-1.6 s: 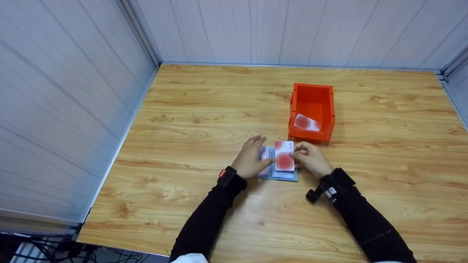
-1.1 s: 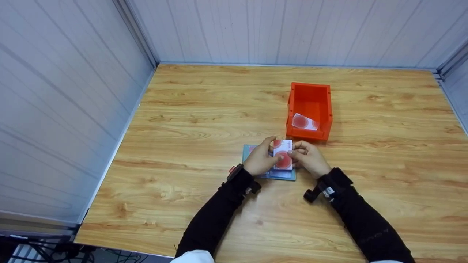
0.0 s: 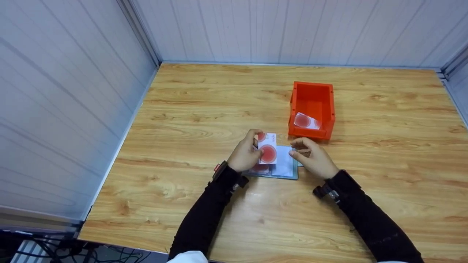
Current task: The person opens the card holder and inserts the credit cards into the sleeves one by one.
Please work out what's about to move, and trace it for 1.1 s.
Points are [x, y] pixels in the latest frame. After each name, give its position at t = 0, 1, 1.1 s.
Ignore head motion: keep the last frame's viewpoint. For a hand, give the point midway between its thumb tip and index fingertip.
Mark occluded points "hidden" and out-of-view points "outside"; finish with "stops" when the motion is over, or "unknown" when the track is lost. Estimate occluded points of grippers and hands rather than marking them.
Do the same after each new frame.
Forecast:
white and red credit card: [268, 148] [261, 156] [261, 155]
right hand: [288, 147] [286, 159] [286, 159]

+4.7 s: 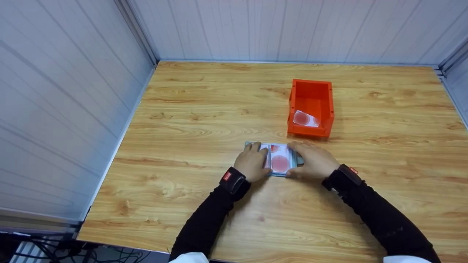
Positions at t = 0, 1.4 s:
right hand: [285, 156] [296, 110]

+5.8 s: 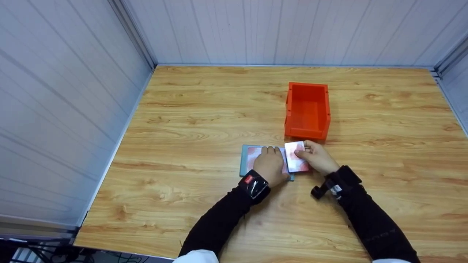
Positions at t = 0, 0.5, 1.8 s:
left hand: [280, 161] [280, 161] [249, 145]

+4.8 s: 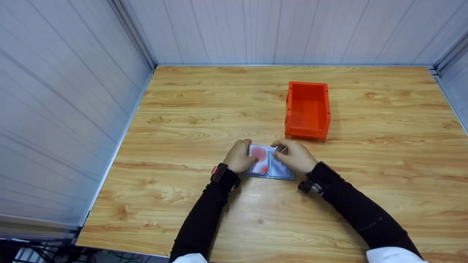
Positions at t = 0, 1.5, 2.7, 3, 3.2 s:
light blue card holder: [268, 161] [269, 160] [282, 156] [283, 157] [284, 159]
left hand: [252, 148] [250, 147] [286, 164] [288, 165] [283, 163]
right hand: [269, 150] [279, 161] [298, 160] stops

